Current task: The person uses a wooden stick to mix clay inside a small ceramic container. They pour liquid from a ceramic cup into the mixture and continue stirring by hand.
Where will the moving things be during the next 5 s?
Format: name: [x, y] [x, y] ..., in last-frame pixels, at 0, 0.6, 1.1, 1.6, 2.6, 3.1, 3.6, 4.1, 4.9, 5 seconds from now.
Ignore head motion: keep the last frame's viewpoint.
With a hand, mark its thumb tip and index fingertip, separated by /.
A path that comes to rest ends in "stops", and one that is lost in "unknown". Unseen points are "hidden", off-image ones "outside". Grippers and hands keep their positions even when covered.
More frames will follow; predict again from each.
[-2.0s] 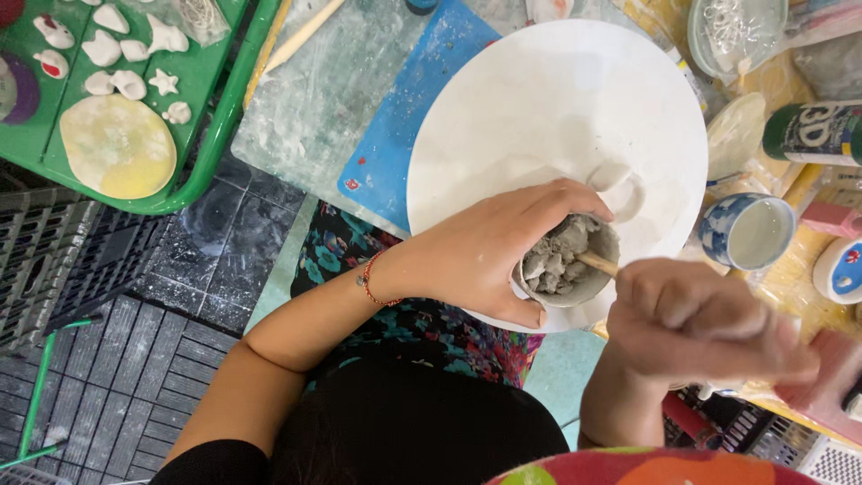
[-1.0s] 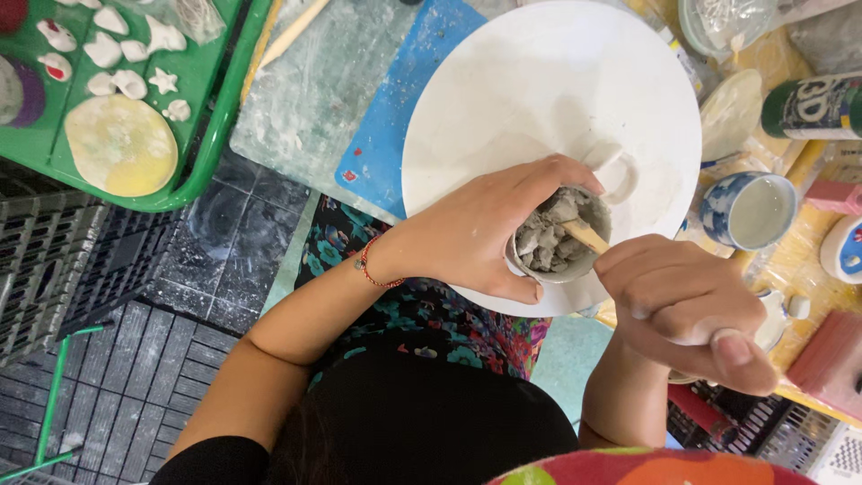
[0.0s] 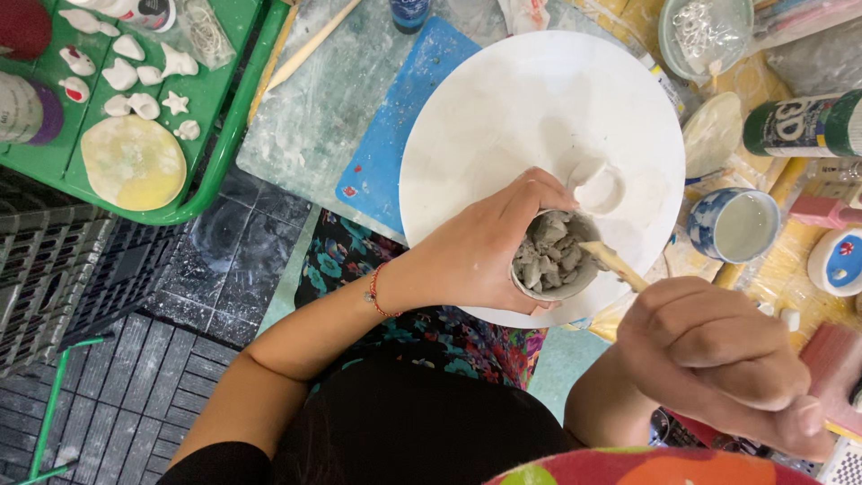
wooden mixing stick: [625, 272] [569, 244] [571, 242] [566, 245] [580, 241] [624, 263] [588, 255] [581, 247] [616, 262] [591, 246]
right hand: [850, 448]/[718, 375] [707, 327]/[670, 328] [724, 307]/[666, 315] [723, 303]/[664, 310] [718, 296]/[674, 308] [841, 404]/[723, 364] [774, 396]/[674, 352] [725, 362]/[681, 341] [849, 419]/[709, 358] [800, 390]/[679, 340]

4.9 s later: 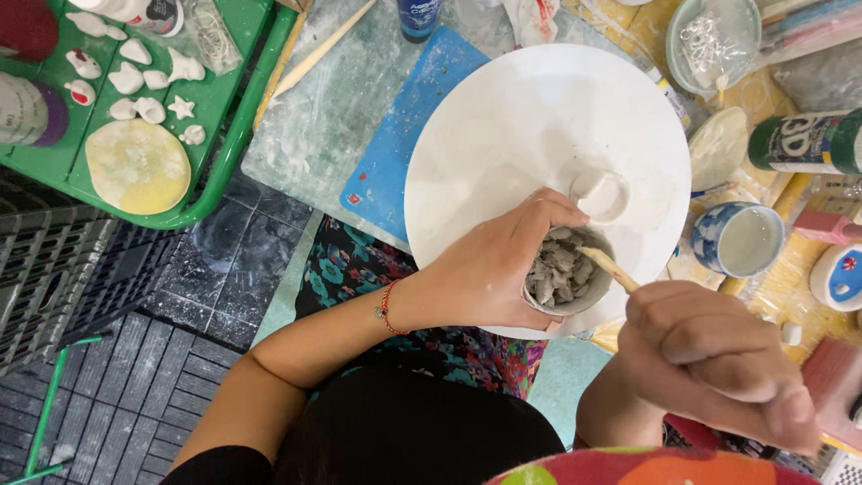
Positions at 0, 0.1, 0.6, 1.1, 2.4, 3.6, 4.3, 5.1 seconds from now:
wooden mixing stick: [617, 273] [592, 258] [568, 250] [577, 254] [619, 290] [608, 311] [588, 294] [565, 308]
right hand: [848, 439]/[708, 372] [798, 408]/[678, 354] [727, 327]/[654, 323] [694, 338]/[648, 340] [828, 404]/[730, 367] [828, 460]/[718, 430] [765, 399]/[691, 384] [717, 411]/[660, 403]

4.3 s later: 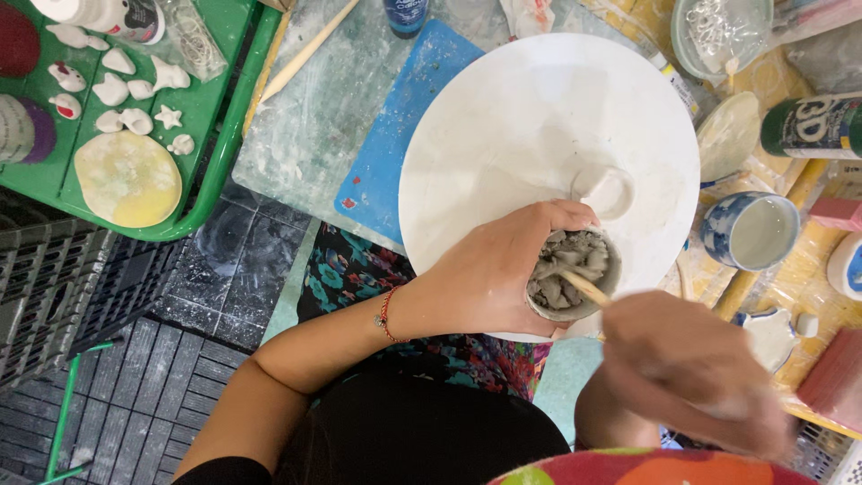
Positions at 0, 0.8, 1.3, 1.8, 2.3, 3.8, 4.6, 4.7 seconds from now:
wooden mixing stick: [593, 292] [566, 309] [574, 298] [544, 288] [538, 294] [572, 289] [577, 291] [583, 295]
right hand: [781, 408]/[703, 387] [728, 423]/[669, 407] [750, 422]/[673, 403] [658, 351]/[639, 366] [670, 340]/[636, 359] [700, 371]/[651, 371] [669, 411]/[637, 386] [686, 426]/[636, 393]

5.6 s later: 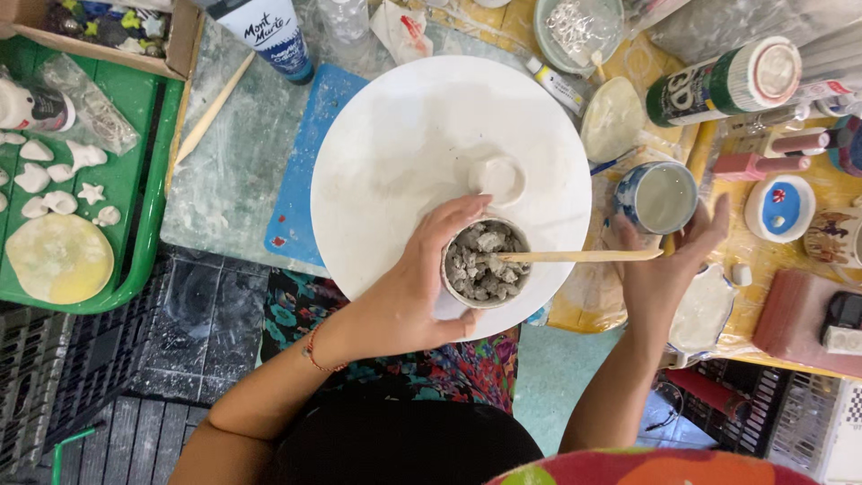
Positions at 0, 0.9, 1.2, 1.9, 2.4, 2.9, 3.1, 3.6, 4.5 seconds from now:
blue and white ceramic cup: [657, 198] [602, 280] [576, 281] [575, 284] [612, 288] [586, 295] [589, 299] [651, 268] [634, 197]
left hand: [479, 320]/[474, 210] [501, 320]/[462, 204] [494, 323]/[465, 208] [496, 324]/[457, 214] [495, 326]/[459, 216] [494, 324]/[458, 214] [493, 321]/[460, 214] [496, 318]/[457, 211] [508, 316]/[467, 202]
right hand: [616, 225]/[718, 204] [554, 318]/[664, 249] [525, 315]/[622, 252] [521, 322]/[625, 252] [576, 331]/[664, 253] [542, 334]/[632, 263] [538, 336]/[635, 266] [611, 282]/[691, 254] [634, 216]/[701, 178]

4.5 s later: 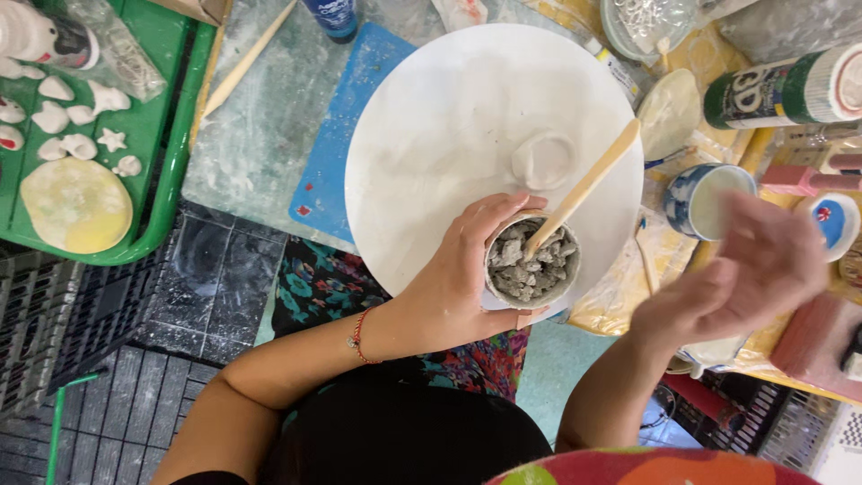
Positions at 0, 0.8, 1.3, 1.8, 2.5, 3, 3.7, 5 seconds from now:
wooden mixing stick: [582, 189] [591, 287] [594, 316] [629, 350] [564, 303] [591, 301] [567, 323] [611, 288]
left hand: [544, 317]/[522, 195] [543, 318]/[516, 195] [543, 309]/[514, 181] [538, 311]/[525, 202] [533, 318]/[521, 205] [535, 316]/[516, 208] [539, 315]/[517, 209] [531, 319]/[536, 204]
right hand: [697, 225]/[793, 193] [638, 323]/[638, 307] [645, 362]/[645, 348] [722, 440]/[721, 389] [621, 341]/[610, 317] [648, 396]/[665, 356] [568, 371]/[596, 374] [740, 354]/[692, 319]

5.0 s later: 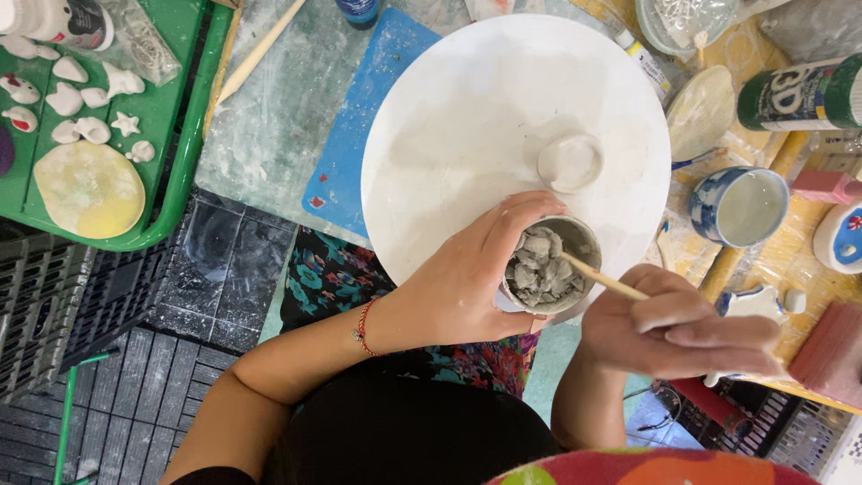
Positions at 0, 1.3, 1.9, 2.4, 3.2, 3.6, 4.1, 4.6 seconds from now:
wooden mixing stick: [628, 291] [636, 325] [550, 308] [559, 342] [610, 304] [604, 289] [607, 332] [577, 290]
right hand: [763, 366]/[714, 327] [746, 346]/[824, 358] [584, 322]/[568, 345] [529, 338]/[563, 355] [680, 337]/[658, 299] [641, 301]/[631, 282] [624, 380]/[616, 345] [730, 385]/[656, 376]

